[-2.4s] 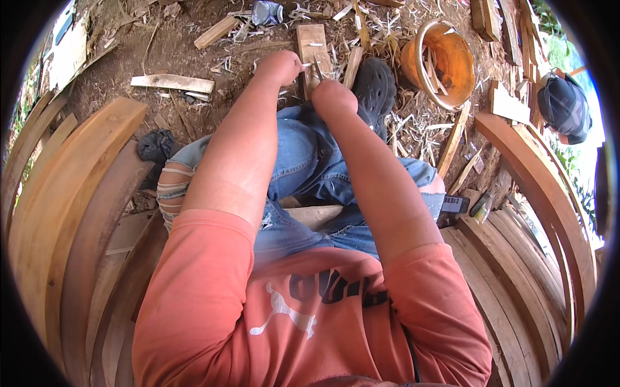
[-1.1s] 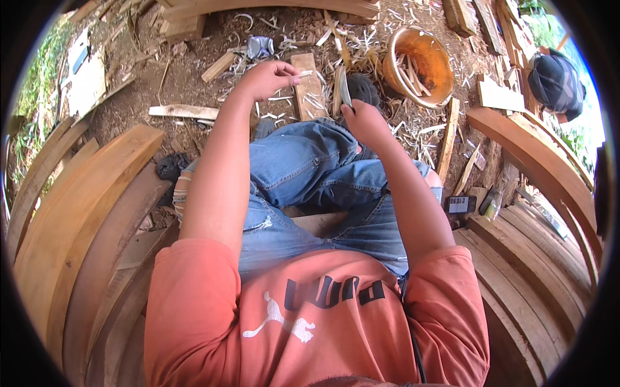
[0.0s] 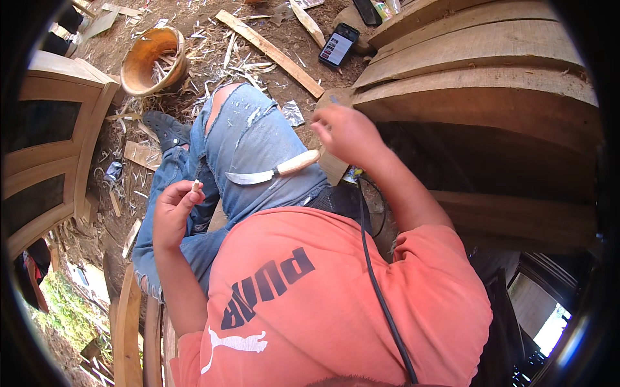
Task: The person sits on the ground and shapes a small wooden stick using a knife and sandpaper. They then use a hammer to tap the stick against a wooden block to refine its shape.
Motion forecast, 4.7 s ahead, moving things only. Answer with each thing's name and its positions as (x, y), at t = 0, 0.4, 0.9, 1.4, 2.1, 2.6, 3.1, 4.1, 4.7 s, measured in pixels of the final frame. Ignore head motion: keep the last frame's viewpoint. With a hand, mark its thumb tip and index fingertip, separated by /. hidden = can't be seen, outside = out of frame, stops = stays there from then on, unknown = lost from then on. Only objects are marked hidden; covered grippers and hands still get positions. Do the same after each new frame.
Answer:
flat whittled wooden stick: (197, 187) (175, 200) (186, 185) (186, 202) (183, 206) stops
smooth tapered wooden stick: hidden (336, 142) (258, 138) (191, 190) (186, 198) (183, 198) stops
left hand: (196, 193)/(199, 186) (176, 193)/(179, 188) (169, 173)/(178, 158) (169, 191)/(178, 178) (166, 194)/(172, 183) (163, 192)/(169, 182) (160, 191)/(167, 179) (160, 194)/(167, 179) (162, 196)/(170, 182)
right hand: (315, 128)/(320, 124) (345, 155)/(352, 153) (255, 128)/(258, 122) (185, 186)/(192, 185) (178, 195)/(186, 193) (175, 195)/(182, 191) (173, 194)/(179, 189) (173, 192)/(180, 190) (176, 193)/(184, 194)

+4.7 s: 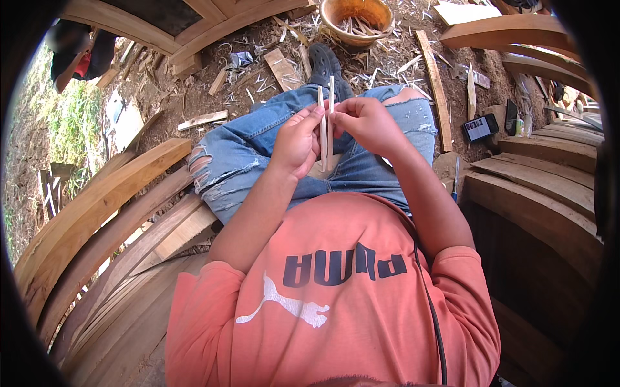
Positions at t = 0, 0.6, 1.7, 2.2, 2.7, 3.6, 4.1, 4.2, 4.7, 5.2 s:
left hand: (317, 107)/(332, 104) (318, 103)/(332, 101) (321, 107)/(333, 104) (317, 108)/(330, 105) (313, 107)/(330, 107) (324, 113)/(332, 106) (321, 110)/(327, 105) (319, 111)/(326, 105) (311, 106)/(316, 104) (298, 103)/(308, 100)
right hand: (334, 116)/(333, 123) (333, 114)/(333, 121) (336, 116)/(335, 122) (337, 118)/(335, 124) (338, 118)/(337, 124) (334, 119)/(334, 121) (331, 118)/(330, 122) (330, 118)/(329, 122) (326, 122)/(325, 124) (337, 144)/(331, 115)

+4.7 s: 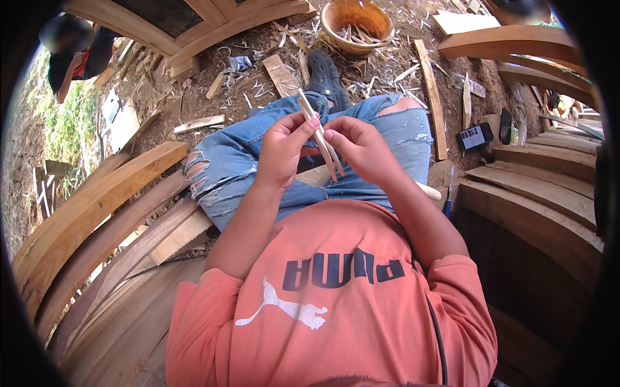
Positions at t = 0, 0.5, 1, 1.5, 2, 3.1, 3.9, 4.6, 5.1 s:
flat whittled wooden stick: (319, 141) (326, 138) (374, 131) (359, 151) (361, 149) (353, 144) (340, 136) (338, 141) (319, 143)
smooth tapered wooden stick: (323, 134) (329, 128) (377, 122) (359, 143) (361, 142) (352, 136) (214, 159) (238, 205) (229, 198)
left hand: (311, 118)/(316, 116) (298, 114)/(308, 111) (299, 128)/(308, 122) (289, 141)/(303, 134) (313, 157)/(318, 148) (298, 153)/(300, 143) (171, 166)/(172, 156) (222, 183)/(206, 169) (309, 160)/(316, 152)
right hand: (325, 134)/(324, 135) (337, 157)/(332, 128) (396, 124)/(387, 125) (376, 139)/(369, 143) (375, 135)/(368, 140) (366, 138)/(361, 124) (358, 130)/(365, 106) (357, 135)/(362, 126) (344, 143)/(344, 136)

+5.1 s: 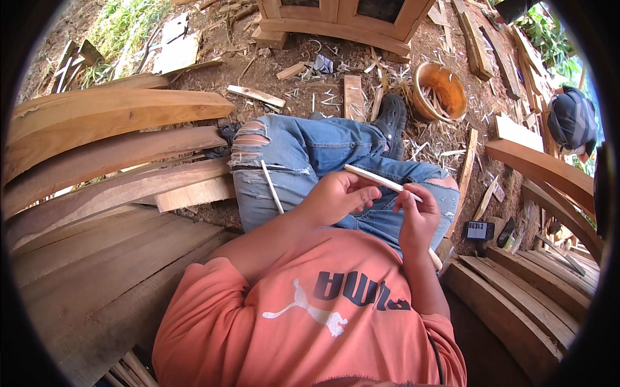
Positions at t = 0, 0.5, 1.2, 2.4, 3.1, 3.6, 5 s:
curved knife with wooden handle: (434, 258) (429, 251) (424, 243) (384, 201) (388, 208) (391, 209) (414, 201)
flat whittled wooden stick: (384, 182) (361, 168) (358, 161) (381, 164) (384, 169) (385, 172) (408, 169)
left hand: (373, 193)/(378, 188) (359, 162)/(366, 162) (354, 155)/(362, 150) (376, 154)/(394, 153) (378, 163)/(395, 160) (379, 166)/(396, 164) (375, 199)/(385, 185)
right hand: (402, 192)/(404, 186) (401, 202)/(406, 191) (424, 258)/(432, 250) (370, 207)/(382, 207) (372, 213)/(388, 212) (374, 214)/(391, 214) (399, 204)/(413, 208)

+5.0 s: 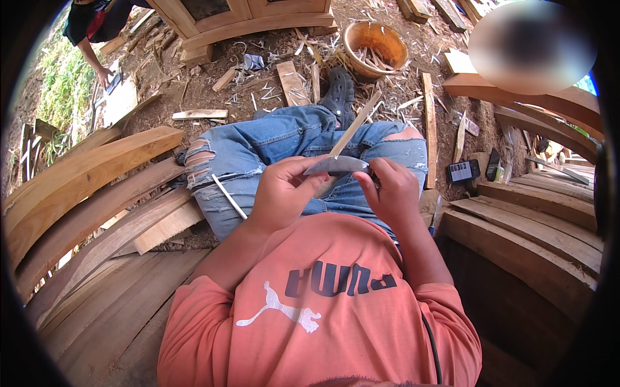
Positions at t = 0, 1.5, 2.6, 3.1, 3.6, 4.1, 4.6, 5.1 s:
curved knife with wooden handle: (358, 166) (368, 148) (385, 138) (371, 135) (361, 138) (344, 146) (341, 142) (366, 131)
flat whittled wooden stick: (349, 135) (347, 145) (327, 141) (340, 146) (339, 143) (334, 136) (330, 127) (337, 135)
left hand: (324, 177)/(330, 159) (326, 176)/(329, 173) (309, 174)/(317, 171) (312, 173)/(315, 162) (308, 170)/(312, 157) (307, 164)/(311, 151) (305, 157)/(309, 143) (308, 165)/(311, 151)
right hand: (353, 174)/(371, 172) (385, 148)/(399, 156) (388, 147)/(398, 150) (366, 153)/(361, 164) (360, 151)/(365, 164) (352, 154)/(359, 163) (352, 146)/(361, 157) (368, 143)/(370, 155)

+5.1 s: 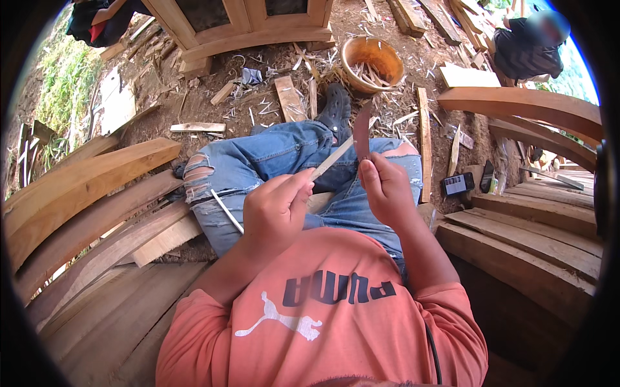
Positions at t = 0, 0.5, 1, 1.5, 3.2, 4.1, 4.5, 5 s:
curved knife with wooden handle: (363, 150) (356, 152) (365, 144) (353, 153) (329, 171) (373, 129) (377, 132) (370, 145)
flat whittled wooden stick: (336, 155) (337, 160) (337, 156) (331, 155) (338, 147) (339, 157) (341, 167) (338, 161)
left hand: (307, 184)/(311, 170) (312, 187)/(313, 173) (306, 184)/(311, 170) (307, 184)/(310, 172) (304, 180)/(307, 165) (310, 182)/(311, 168) (318, 190)/(320, 179) (310, 187)/(319, 182)
right hand: (365, 162)/(367, 173) (354, 172)/(361, 181) (357, 163)/(365, 174) (357, 164)/(364, 175) (343, 173)/(353, 180) (367, 148)/(363, 154) (368, 141)/(355, 145) (361, 159)/(369, 170)

